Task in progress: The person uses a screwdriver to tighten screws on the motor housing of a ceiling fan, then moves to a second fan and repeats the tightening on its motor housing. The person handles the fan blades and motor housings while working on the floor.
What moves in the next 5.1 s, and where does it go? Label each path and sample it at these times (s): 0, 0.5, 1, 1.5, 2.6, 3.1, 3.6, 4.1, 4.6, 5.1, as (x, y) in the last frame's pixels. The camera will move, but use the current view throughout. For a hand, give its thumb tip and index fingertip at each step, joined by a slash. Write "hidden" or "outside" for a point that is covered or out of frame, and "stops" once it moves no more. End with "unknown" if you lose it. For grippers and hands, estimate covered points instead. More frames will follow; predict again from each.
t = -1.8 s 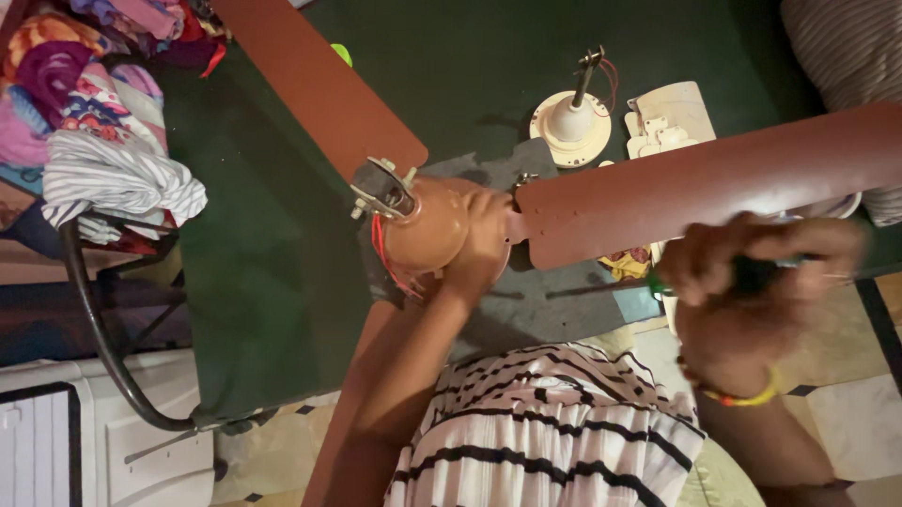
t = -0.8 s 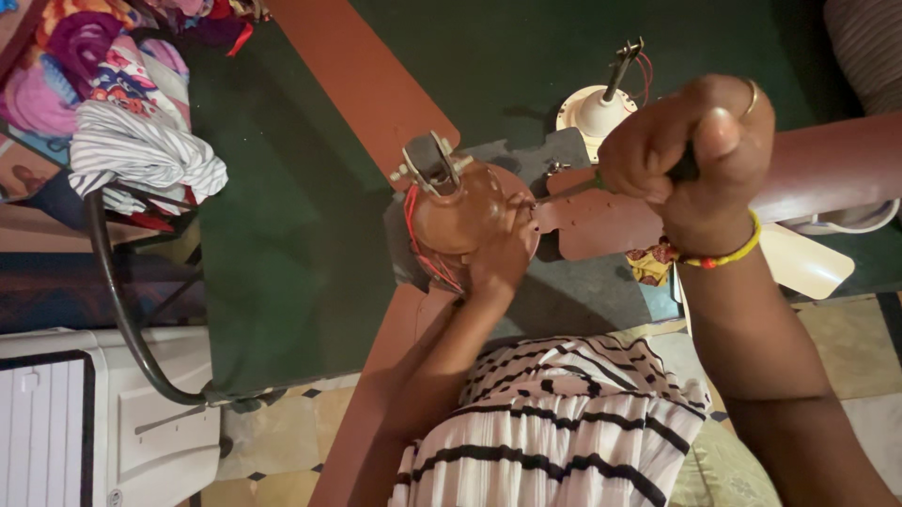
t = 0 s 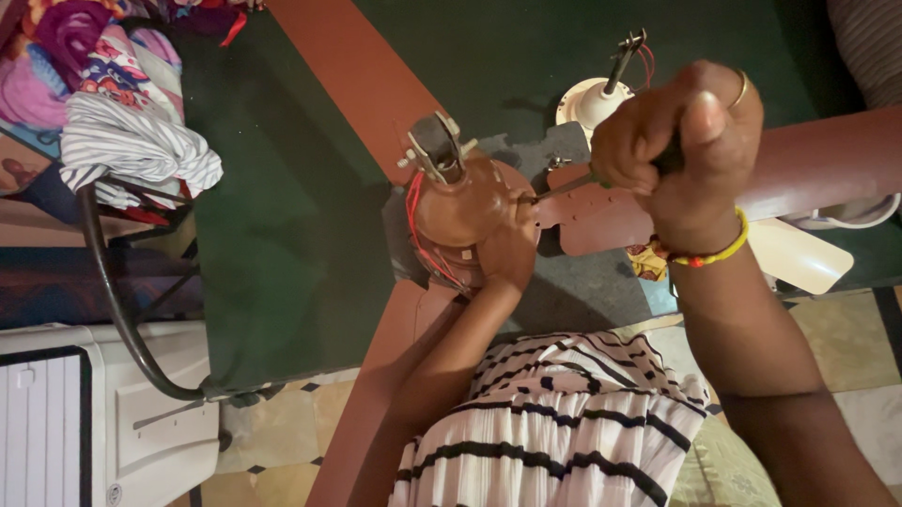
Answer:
green-handled screwdriver: (606, 173) (584, 167) (584, 170) (592, 178) (596, 186) (567, 189) (546, 188) (574, 182) (606, 191) (591, 197)
left hand: (533, 215)/(528, 192) (538, 221)/(531, 202) (530, 218)/(521, 215) (536, 223)/(516, 195) (542, 237)/(522, 231) (548, 254)/(534, 228) (529, 258)/(529, 240) stops
right hand: (722, 112)/(665, 147) (624, 102)/(594, 147) (667, 110)/(630, 133) (718, 112)/(663, 140) (707, 145)/(665, 145) (629, 152)/(598, 171) (591, 137)/(560, 157) (676, 147)/(635, 145) (752, 106)/(687, 144) (707, 125)/(654, 153)

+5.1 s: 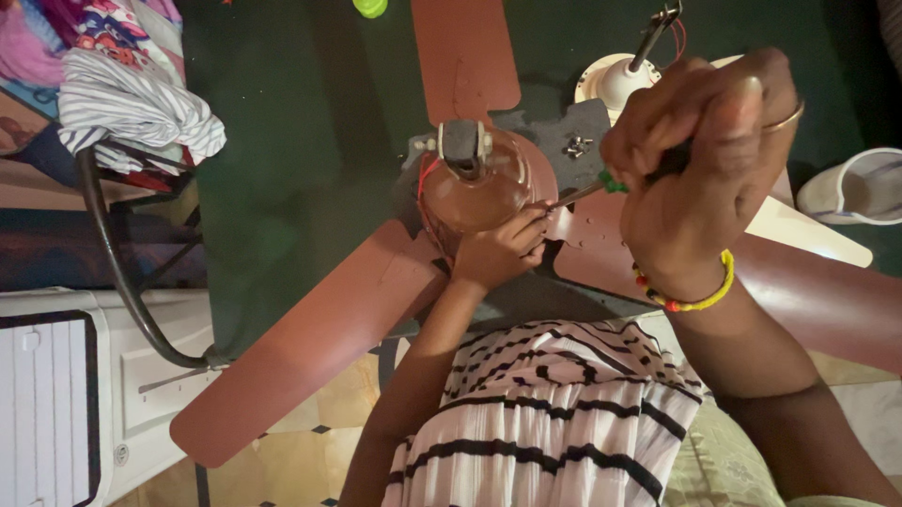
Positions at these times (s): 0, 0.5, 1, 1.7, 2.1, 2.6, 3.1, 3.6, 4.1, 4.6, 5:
green-handled screwdriver: (615, 180) (614, 187) (625, 188) (619, 193) (623, 191) (624, 191) (622, 190) (612, 219) (604, 210) (608, 209) (611, 208)
left hand: (537, 243)/(540, 226) (538, 238)/(544, 226) (537, 235)/(552, 215) (540, 236)/(554, 215) (538, 234)/(555, 215) (540, 236)/(555, 214) (541, 235)/(556, 213) (537, 247)/(552, 222) (537, 254)/(549, 226) (549, 254)/(538, 216) (566, 225)/(547, 200)
right hand: (753, 104)/(685, 135) (750, 136)/(687, 151) (780, 142)/(706, 159) (763, 151)/(695, 166) (769, 145)/(697, 162) (770, 150)/(698, 163) (766, 146)/(699, 163) (753, 210)/(694, 202) (738, 181)/(673, 203) (632, 217)/(601, 246) (732, 173)/(631, 183)

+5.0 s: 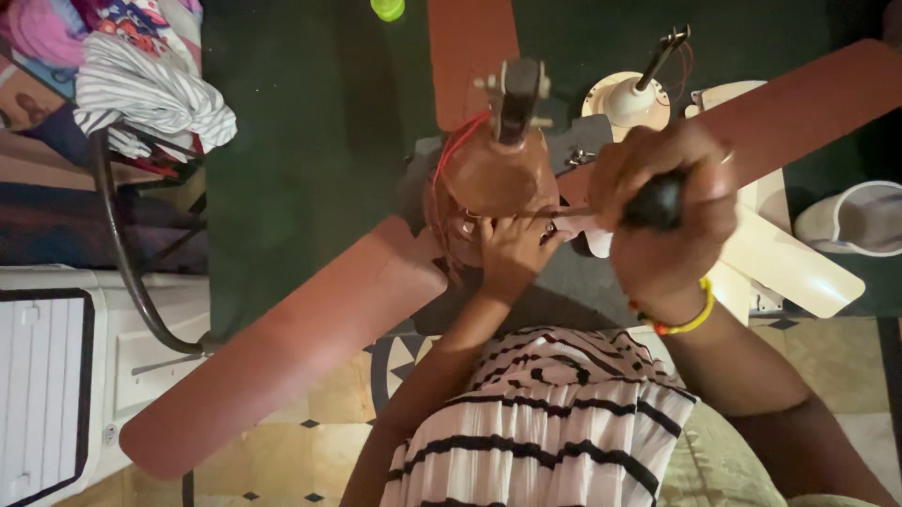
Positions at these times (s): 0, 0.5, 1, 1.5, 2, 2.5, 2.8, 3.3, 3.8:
brown three-blade ceiling fan: (495, 189) (494, 202) (486, 189) (492, 183) (496, 184) (497, 186) (496, 187) (500, 202) (497, 207)
green-handled screwdriver: (615, 208) (642, 206) (682, 180) (691, 187) (677, 202) (655, 222) (652, 221) (646, 262) (644, 248)
left hand: (568, 233)/(551, 208) (566, 250)/(540, 213) (552, 243)/(533, 209) (562, 242)/(547, 212) (563, 241)/(548, 213) (565, 243)/(555, 216) (566, 244)/(554, 219) (565, 261)/(553, 226) (561, 265)/(546, 217)
right hand: (732, 176)/(635, 186) (804, 154)/(675, 190) (805, 163)/(750, 143) (813, 168)/(779, 143) (791, 195)/(777, 163) (743, 239)/(778, 203) (739, 227)/(779, 193) (762, 243)/(694, 240) (759, 275)/(719, 255)

